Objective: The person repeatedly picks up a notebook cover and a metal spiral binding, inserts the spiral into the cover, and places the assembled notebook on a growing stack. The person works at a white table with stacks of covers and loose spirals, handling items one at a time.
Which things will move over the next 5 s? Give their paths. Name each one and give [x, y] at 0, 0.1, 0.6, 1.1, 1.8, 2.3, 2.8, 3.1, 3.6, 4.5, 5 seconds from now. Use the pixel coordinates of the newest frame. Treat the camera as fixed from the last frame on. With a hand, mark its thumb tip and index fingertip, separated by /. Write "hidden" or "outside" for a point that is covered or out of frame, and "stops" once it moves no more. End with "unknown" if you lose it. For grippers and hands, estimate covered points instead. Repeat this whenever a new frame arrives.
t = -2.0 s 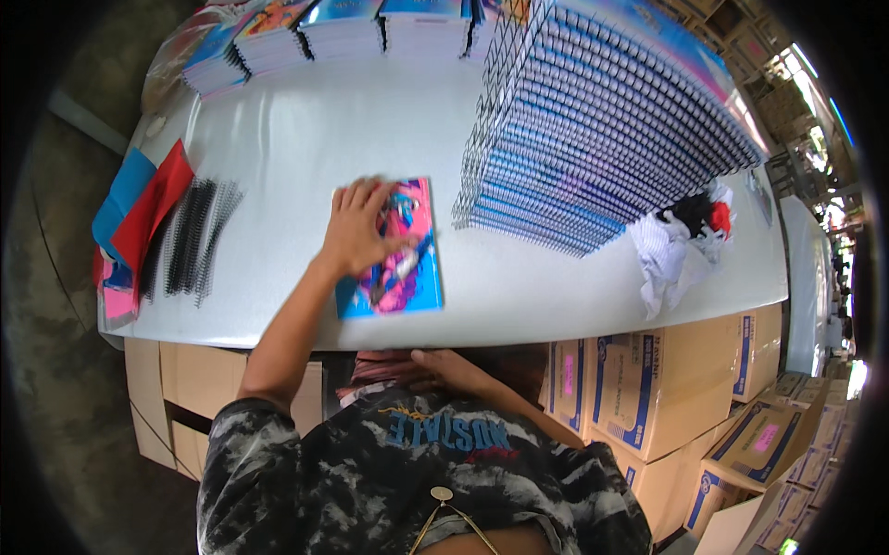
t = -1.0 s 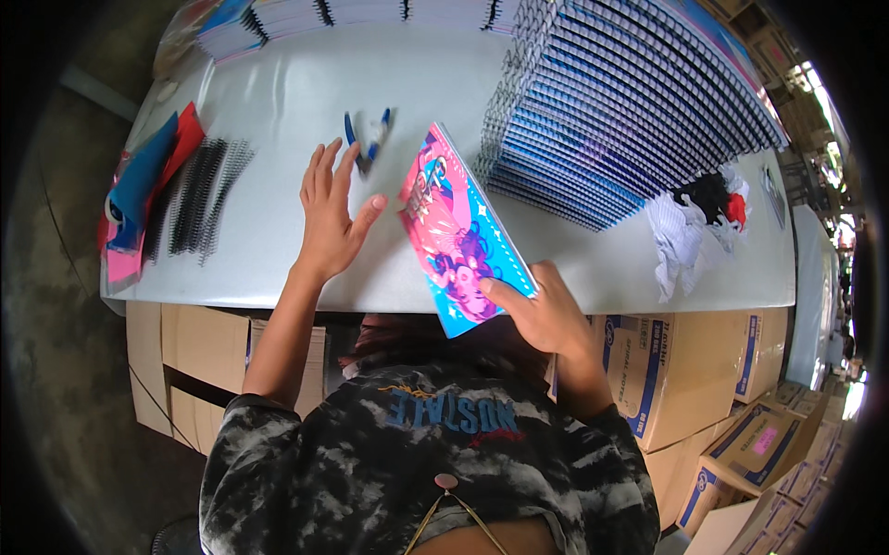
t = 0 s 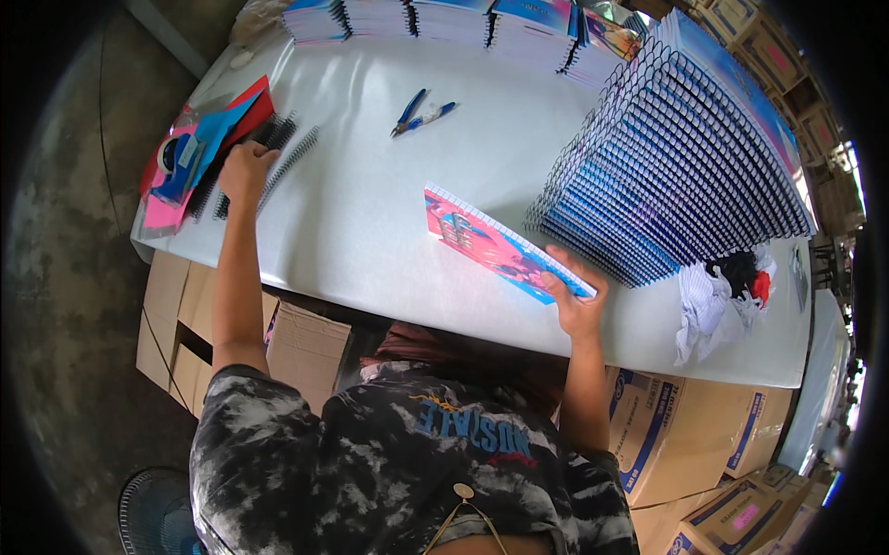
pink and blue Glam Girl notebook: [503, 248] [504, 246] [506, 240] [502, 244] [484, 266] [463, 275] [453, 285] [450, 279] [468, 277] [453, 271] [460, 255]
black spiral binding coil: hidden [260, 154] [409, 184] [373, 172] [391, 180] [351, 187] [359, 194] [367, 192] [416, 196] [416, 222] [410, 189]
left hand: [273, 152]/[262, 147] [267, 144]/[259, 138] [413, 180]/[404, 206] [423, 183]/[422, 167] [436, 278]/[411, 193] [420, 278]/[378, 201] [438, 295]/[385, 192] [426, 272]/[379, 183] [462, 221]/[426, 153] [462, 356]/[488, 293] [476, 327]/[470, 223]
right hand: [542, 276]/[545, 253] [544, 273]/[547, 248] [545, 266]/[550, 243] [538, 272]/[536, 252] [522, 291]/[517, 267] [498, 305]/[493, 276] [490, 309]/[486, 285] [496, 305]/[489, 280] [502, 294]/[501, 269] [489, 302]/[487, 271] [478, 289]/[480, 260]

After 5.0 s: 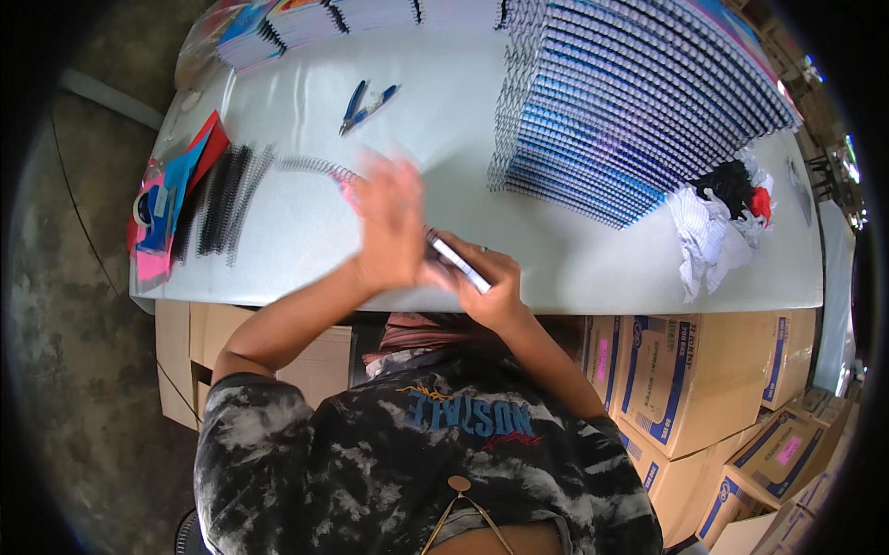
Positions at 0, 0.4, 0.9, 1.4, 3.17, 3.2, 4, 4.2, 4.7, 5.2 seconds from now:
pink and blue Glam Girl notebook: [421, 233] [424, 230] [410, 232] [376, 274] [655, 7] outside outside outside [656, 1] outside
black spiral binding coil: [350, 180] [381, 191] [364, 200] [382, 208] [608, 14] [601, 7] [646, 24] [646, 24] [643, 20] [597, 15]
tall stack of spiral-bound notebooks: [632, 105] [632, 105] [632, 105] [632, 105] [632, 105] [632, 105] [632, 105] [632, 105] [614, 102] [575, 100]
left hand: [454, 302]/[415, 198] [467, 330]/[458, 243] [476, 330]/[473, 233] [276, 233]/[290, 220] [721, 84]/outside [721, 80]/outside outside outside/[461, 9] [490, 98]/[529, 119] [462, 106]/[491, 129]
right hand: [448, 263]/[440, 233] [447, 265]/[445, 227] [431, 270]/[429, 228] [319, 245]/[329, 209] [782, 94]/[784, 71] [782, 94]/[786, 73] [794, 116]/[784, 96] [747, 175]/[726, 149] [692, 205]/[662, 173] [660, 225]/[627, 184]

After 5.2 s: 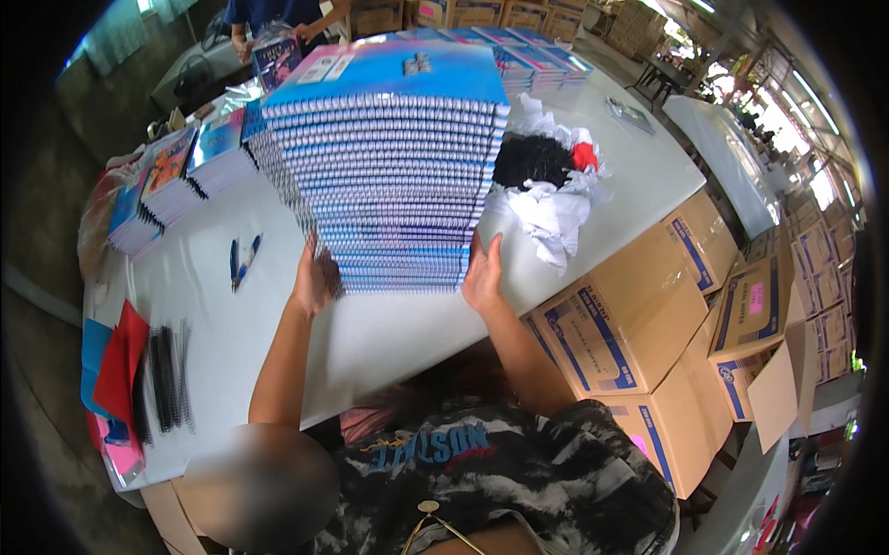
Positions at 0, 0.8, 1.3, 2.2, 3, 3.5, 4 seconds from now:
pink and blue Glam Girl notebook: [392, 75] [403, 122] [373, 140] [370, 114] hidden hidden hidden
black spiral binding coil: [378, 104] [393, 160] [366, 196] [360, 142] hidden hidden hidden
blue-handled cutting pliers: [242, 264] [242, 264] [275, 319] [269, 341] [317, 390] [310, 388] [274, 402]
tall stack of spiral-bound notebooks: [389, 183] [403, 226] [377, 243] [385, 238] stops
left hand: [310, 232]/[343, 238] [292, 262]/[282, 250] [285, 365]/[279, 367] [272, 359]/[245, 344] [320, 375]/[345, 354] [321, 369]/[343, 361] [289, 391]/[307, 359]
right hand: [501, 235]/[464, 220] [497, 289]/[493, 270] [483, 276]/[493, 250] [532, 372]/[498, 326] [362, 511]/[307, 521] [259, 341]/[257, 327] [341, 323]/[331, 309]

